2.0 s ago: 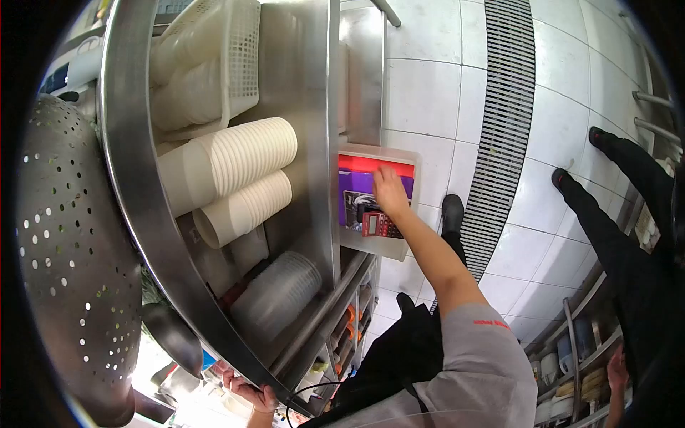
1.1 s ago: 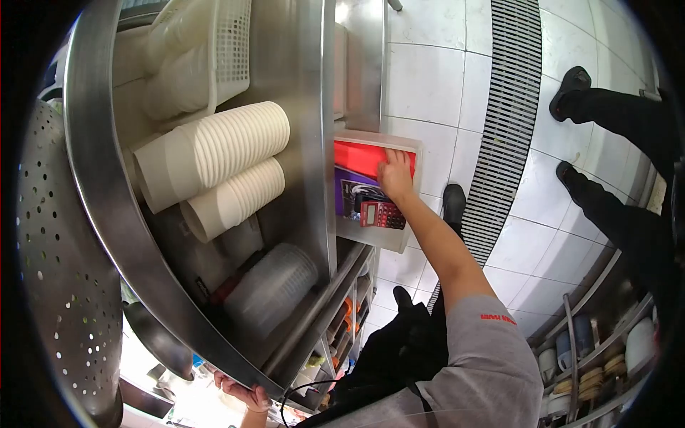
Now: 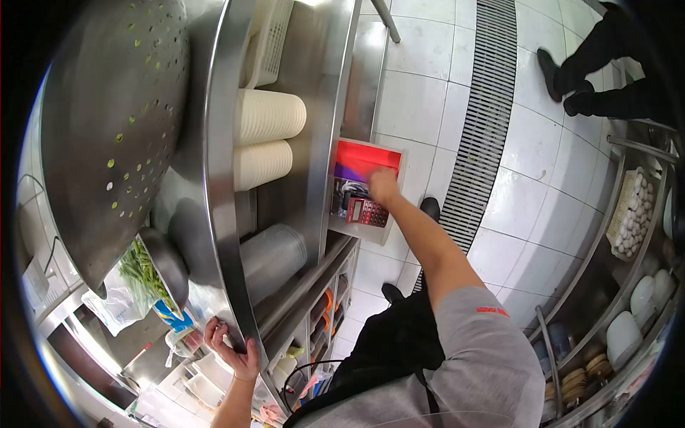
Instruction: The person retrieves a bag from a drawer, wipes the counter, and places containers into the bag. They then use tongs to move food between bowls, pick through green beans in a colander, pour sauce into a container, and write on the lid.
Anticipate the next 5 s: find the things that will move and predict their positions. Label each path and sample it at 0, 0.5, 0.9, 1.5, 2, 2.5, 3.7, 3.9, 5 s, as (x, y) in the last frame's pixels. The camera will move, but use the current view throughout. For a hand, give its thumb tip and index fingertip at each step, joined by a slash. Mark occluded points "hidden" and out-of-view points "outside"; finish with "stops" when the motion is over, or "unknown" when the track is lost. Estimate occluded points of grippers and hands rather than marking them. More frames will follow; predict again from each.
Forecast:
red carrier bag: (367, 159) (366, 162) (366, 162) (308, 422) outside outside outside outside outside
pink cloth: hidden hidden hidden (268, 410) (268, 410) (268, 410) (268, 410) (268, 410) outside
left hand: (251, 337)/(223, 324) (273, 348)/(237, 332) (274, 349)/(237, 334) (301, 426)/(271, 388) outside outside outside outside outside
right hand: (370, 183)/(371, 178) (373, 201)/(375, 177) (384, 173)/(389, 174) (313, 417)/(294, 402) (257, 418)/(256, 409) outside/(270, 418) outside outside/(263, 427) (257, 411)/(256, 408)

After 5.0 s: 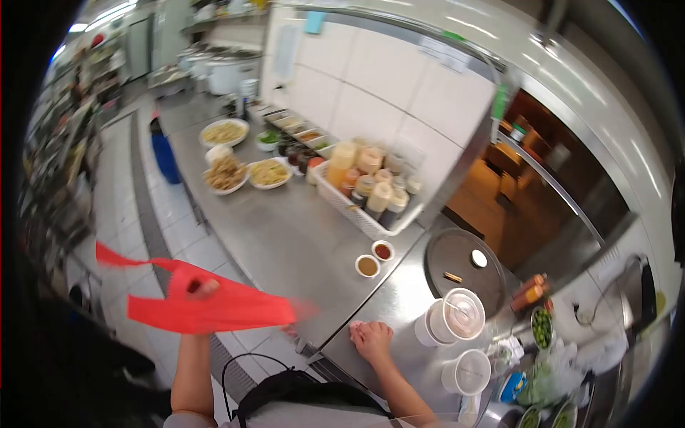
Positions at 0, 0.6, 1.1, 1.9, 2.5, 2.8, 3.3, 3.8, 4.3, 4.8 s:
red carrier bag: (214, 305) (323, 287) (301, 259) (310, 287) (373, 346) (389, 356) (364, 358) (368, 337) (370, 347) (390, 332)
pink cloth: (356, 330) (420, 384) stops
white lidded takeout container: (468, 372) (468, 372) (468, 372) (468, 372) (469, 371) (467, 376) (381, 368) (371, 350) stops
left hand: (213, 283)/(208, 277) (296, 268)/(304, 266) (335, 302)/(334, 281) (241, 271)/(250, 254) (312, 303)/(332, 284) (346, 310)/(359, 297) (387, 346)/(423, 331) (308, 315)/(310, 316) (309, 335)/(318, 322) (337, 312)/(357, 287)
right hand: (358, 324)/(362, 326) (366, 320)/(367, 323) (329, 306)/(341, 284) (373, 317)/(368, 309) (467, 388)/(467, 392) (469, 393)/(469, 390) (395, 364)/(394, 362) (415, 359)/(417, 348) (415, 370)/(415, 368) (436, 330)/(427, 329)

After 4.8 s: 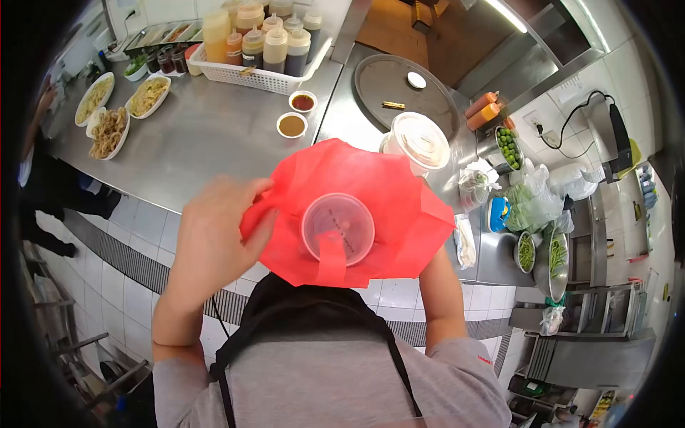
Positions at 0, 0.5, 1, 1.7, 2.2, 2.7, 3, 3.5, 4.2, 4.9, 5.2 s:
red carrier bag: (348, 214) (312, 206) (219, 199) (233, 201) (348, 158) (398, 175) (361, 187) (309, 204) (336, 205) (371, 174) (377, 176)
white lidded takeout container: (338, 229) (338, 229) (338, 229) (338, 229) (391, 166) (394, 194) stops
stack of two lidded takeout containers: (416, 143) (436, 121) (323, 163) (232, 193) (307, 170) (350, 167) stops
small clear bag of condiments: (473, 186) (473, 186) (473, 186) (473, 186) (473, 186) (473, 186) (471, 193) (412, 240) (349, 254) (360, 219) (360, 219)
left hand: (266, 210)/(273, 164) (261, 140)/(291, 138) (223, 133)/(248, 136) (170, 147)/(185, 154) (227, 130)/(243, 110) (326, 195)/(338, 138) (376, 239)/(390, 207) (368, 286)/(370, 278) (386, 295)/(389, 288) (359, 247)/(371, 236) (372, 254)/(382, 243)
right hand: (399, 171)/(388, 172) (459, 143)/(447, 140) (368, 148)/(355, 146) (353, 252)/(362, 241) (462, 171)/(469, 167) (476, 169)/(494, 165) (473, 186)/(482, 176) (417, 236)/(425, 175) (364, 263)/(345, 255) (445, 181)/(440, 174) (480, 195)/(483, 194)

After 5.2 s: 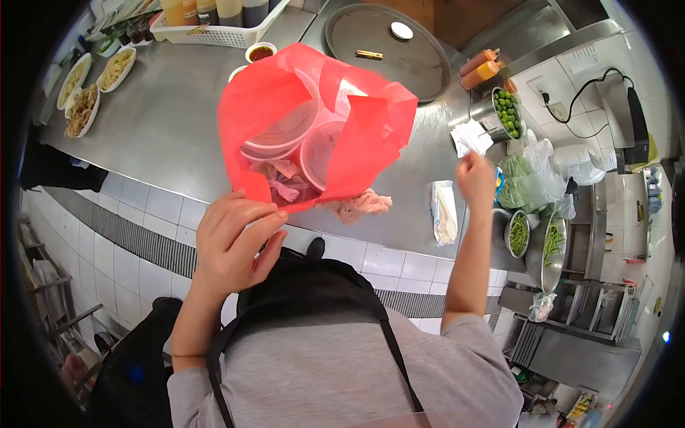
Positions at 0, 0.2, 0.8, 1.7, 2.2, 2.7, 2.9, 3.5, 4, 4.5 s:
red carrier bag: (312, 128) (315, 120) (290, 137) (304, 137) (414, 118) (447, 148) stops
white lidded takeout container: (324, 153) (324, 153) (324, 153) (324, 153) (472, 145) hidden hidden hidden hidden hidden
stack of two lidded takeout containers: (280, 123) (280, 123) (280, 123) (280, 123) (413, 87) (448, 126) (448, 126) hidden hidden hidden
wrapped cutlery and napkin packet: (443, 212) (442, 204) (335, 86) (348, 110) hidden hidden hidden hidden hidden hidden
left hand: (278, 226)/(282, 214) (274, 185)/(269, 156) (236, 52)/outside (172, 51)/(203, 8) outside (470, 71)/(478, 53) (437, 95)/(442, 52) (492, 302)/(507, 304) (474, 274)/(484, 271) (474, 270)/(484, 269)
right hand: (462, 160)/(466, 160) (435, 206)/(447, 198) (366, 95)/(361, 78) (361, 136)/(378, 132) (553, 140)/(557, 138) (488, 273)/(491, 275) (427, 339)/(425, 339) (459, 330)/(459, 327) (465, 293)/(464, 291) (463, 283)/(461, 282)

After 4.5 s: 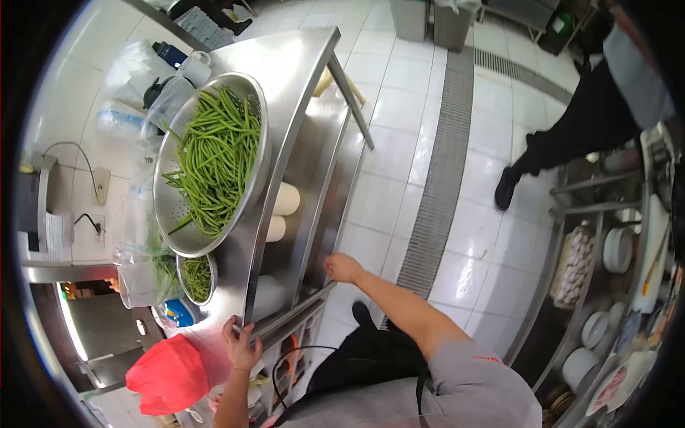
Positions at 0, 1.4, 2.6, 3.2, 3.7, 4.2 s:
left hand: (253, 334)/(249, 322) (336, 134)/(328, 127) (357, 132)/(351, 132) (359, 133)/(353, 133) (358, 131)/(353, 131) (321, 124)/(314, 136)
right hand: (326, 266)/(327, 264) (327, 109)/(322, 106) (310, 121)/(303, 120) (310, 120)/(304, 118) stops

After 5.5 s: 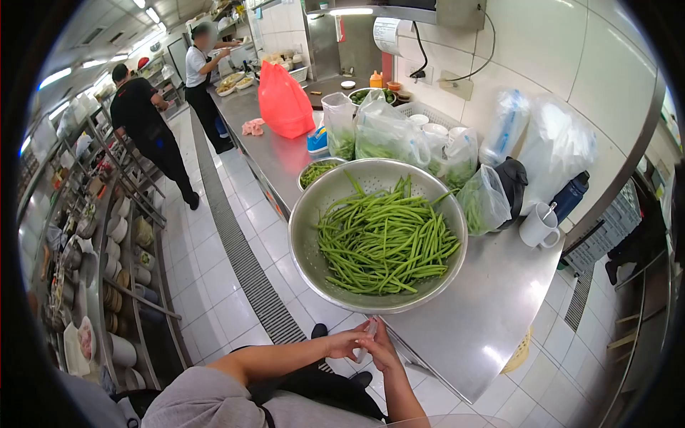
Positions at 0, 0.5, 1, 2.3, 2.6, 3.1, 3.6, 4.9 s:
clear plastic lids: (366, 340) (367, 343) (344, 334) (300, 327) (257, 302) (181, 234) (252, 171) hidden
left hand: (369, 332)/(372, 323) (358, 339)/(362, 343) (333, 330)/(343, 326) (279, 323)/(300, 320) (238, 297)/(260, 294) (158, 232)/(170, 230) (191, 198)/(192, 200) (184, 134)/(185, 134)
right hand: (360, 340)/(373, 315) (352, 348)/(376, 317) (426, 337)/(430, 332) (424, 339)/(428, 332) (305, 332)/(304, 324) (203, 209)/(197, 216) (261, 154)/(266, 151) (243, 118)/(249, 118)

